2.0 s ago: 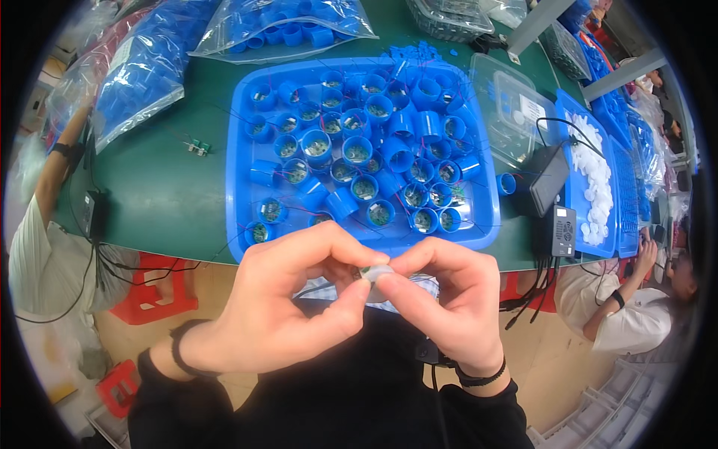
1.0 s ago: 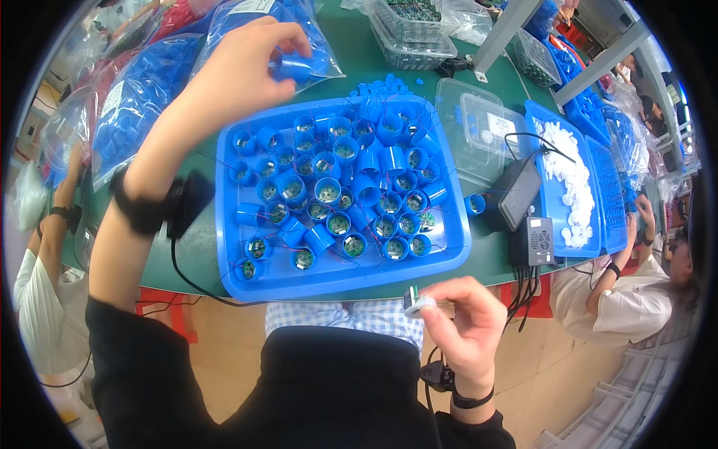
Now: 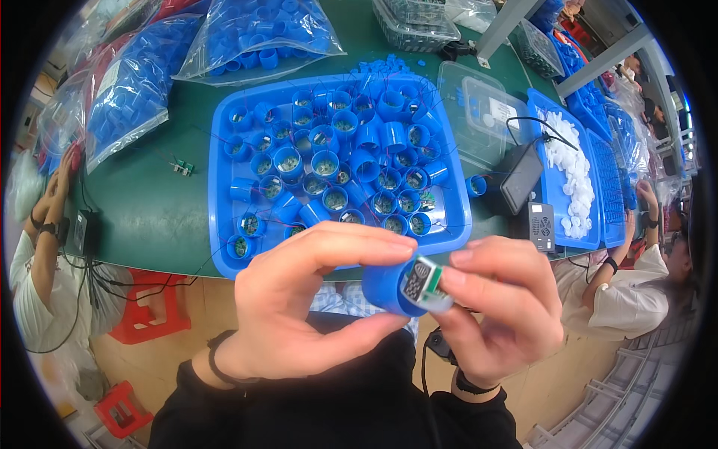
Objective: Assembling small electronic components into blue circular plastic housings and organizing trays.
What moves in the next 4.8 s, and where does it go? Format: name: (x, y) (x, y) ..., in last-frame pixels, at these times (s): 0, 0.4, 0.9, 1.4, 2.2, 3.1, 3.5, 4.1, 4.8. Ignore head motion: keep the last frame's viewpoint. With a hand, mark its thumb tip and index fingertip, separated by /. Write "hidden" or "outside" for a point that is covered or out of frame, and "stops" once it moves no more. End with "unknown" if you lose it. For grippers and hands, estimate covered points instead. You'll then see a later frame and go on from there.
small green circuit board with white cap and wires: (426, 284) (407, 322) hidden hidden hidden hidden hidden (395, 290) hidden
blue cylindrical plastic housing: (392, 286) (385, 320) (373, 322) (399, 290) (439, 314) (415, 327) (431, 329) (380, 277) (381, 281)
left hand: (388, 318)/(389, 250) (380, 349)/(396, 280) (376, 372)/(382, 288) (411, 317)/(397, 241) (448, 343)/(430, 268) (420, 387)/(432, 277) (417, 382)/(421, 294) (361, 294)/(394, 223) (365, 323)/(386, 228)
right hand: (433, 300)/(456, 266) (423, 347)/(431, 323) (418, 353)/(399, 328) (398, 329)/(396, 295) (451, 353)/(438, 314) (430, 364)/(412, 325) (478, 355)/(450, 318) (433, 287)/(422, 263) (405, 286)/(420, 272)

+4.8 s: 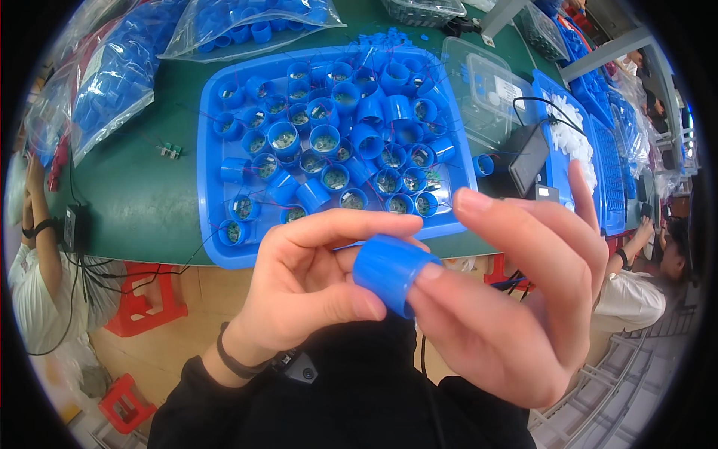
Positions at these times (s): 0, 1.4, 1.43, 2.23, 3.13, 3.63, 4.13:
small green circuit board with white cap and wires: hidden hidden hidden hidden hidden (378, 247) (400, 242)
blue cylindrical plastic housing: (394, 275) hidden hidden hidden (477, 296) (378, 244) (388, 237)
left hand: (376, 322)/(397, 213) (468, 273)/(491, 230) (466, 275)/(491, 231) (471, 259)/(484, 210) (466, 320)/(480, 272) (382, 275)/(368, 191) (372, 249)/(380, 212)
right hand: (420, 279)/(441, 266) (482, 300)/(454, 266) (482, 302)/(454, 267) (459, 328)/(444, 283) (450, 339)/(455, 304) (547, 391)/(628, 268) (385, 248)/(376, 204)

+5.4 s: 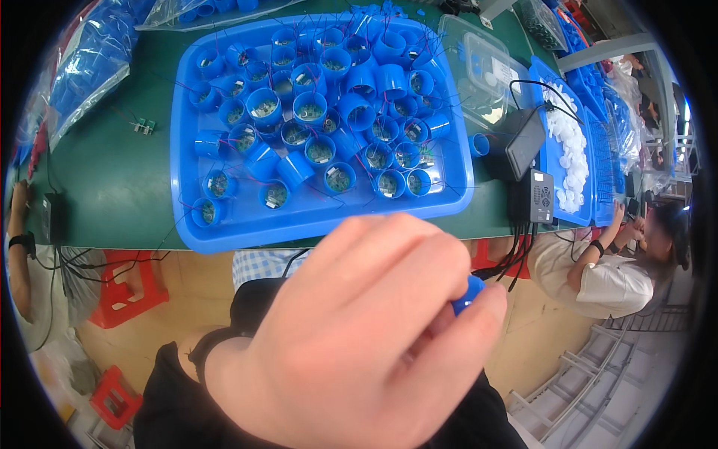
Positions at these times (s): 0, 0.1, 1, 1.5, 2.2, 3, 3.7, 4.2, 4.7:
blue cylindrical plastic housing: (467, 294) (469, 303) (400, 284) (366, 273) (353, 254) (347, 274) (347, 281) (414, 309) (432, 318)
left hand: (453, 315)/(487, 297) (461, 323)/(487, 300) (380, 268)/(409, 225) (335, 263)/(381, 238) (312, 244)/(363, 219) (325, 267)/(365, 234) (315, 269)/(364, 252) (399, 331)/(423, 277) (442, 342)/(467, 305)
right hand: (474, 287)/(382, 284) (475, 288)/(384, 286) (405, 256)/(386, 208) (363, 265)/(353, 235) (344, 245)/(336, 218) (348, 260)/(334, 233) (343, 280)/(338, 255) (387, 299)/(323, 241) (434, 311)/(370, 307)

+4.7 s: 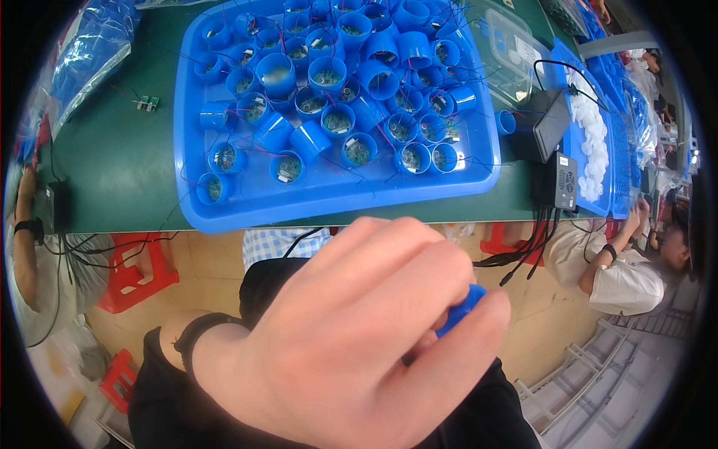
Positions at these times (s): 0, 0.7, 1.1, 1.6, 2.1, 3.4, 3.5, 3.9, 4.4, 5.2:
small green circuit board with white cap and wires: hidden hidden hidden hidden hidden (332, 215) (330, 216) (338, 237) (333, 233) (324, 229)
blue cylindrical plastic housing: (461, 309) (416, 275) (375, 260) (360, 246) (355, 237) (344, 215) (343, 216) (349, 235) (349, 238) (338, 228)
left hand: (470, 335)/(503, 296) (382, 274)/(414, 233) (330, 249)/(382, 227) (327, 242)/(365, 206) (314, 234)/(368, 200) (318, 224)/(340, 185) (319, 225)/(340, 187) (327, 240)/(349, 200) (309, 238)/(357, 203) (319, 232)/(341, 200)
right hand: (462, 300)/(392, 294) (411, 278)/(397, 209) (369, 265)/(359, 224) (364, 245)/(347, 222) (361, 235)/(340, 210) (345, 211)/(333, 199) (342, 213)/(331, 202) (354, 233)/(332, 206) (347, 231)/(335, 217) (337, 229)/(321, 200)

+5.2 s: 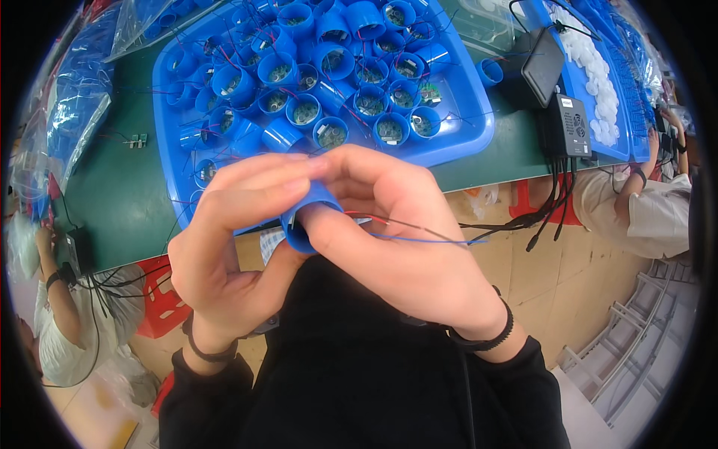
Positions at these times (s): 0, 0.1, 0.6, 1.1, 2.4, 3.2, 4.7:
blue cylindrical plastic housing: (311, 218) (319, 212) (371, 212) (515, 189) (509, 125) hidden hidden
left hand: (297, 225)/(297, 190) (305, 222)/(305, 188) (358, 218)/(371, 189) (501, 203)/(541, 170) (505, 214)/(526, 158) (174, 154)/(161, 144) (165, 176)/(163, 181)
right hand: (308, 219)/(291, 193) (311, 216)/(307, 196) (371, 215)/(358, 192) (513, 185)/(505, 166) (503, 121)/(495, 116) (500, 129)/(505, 127) (603, 20)/(598, 46)

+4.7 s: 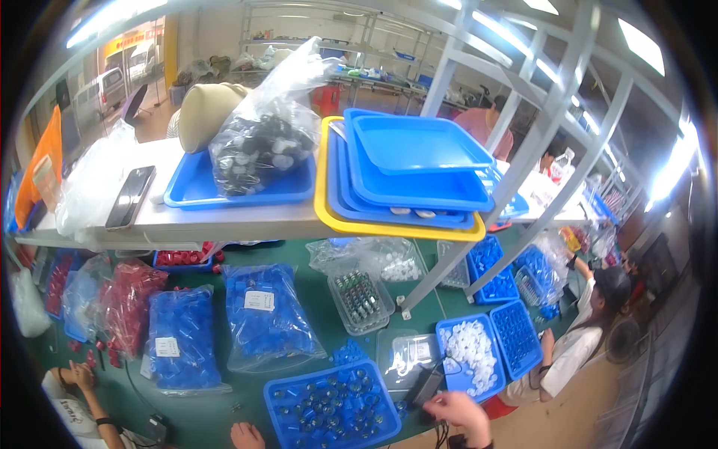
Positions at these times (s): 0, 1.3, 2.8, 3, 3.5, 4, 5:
nested shallow blue plastic trays: (417, 159) (404, 122) (409, 162) stops
right hand: (428, 404)/(432, 403) (407, 138)/(422, 143) (461, 359)/(459, 359) (462, 414)/(458, 416) (470, 399)/(465, 400) (429, 400)/(426, 401) (422, 411)/(418, 412)

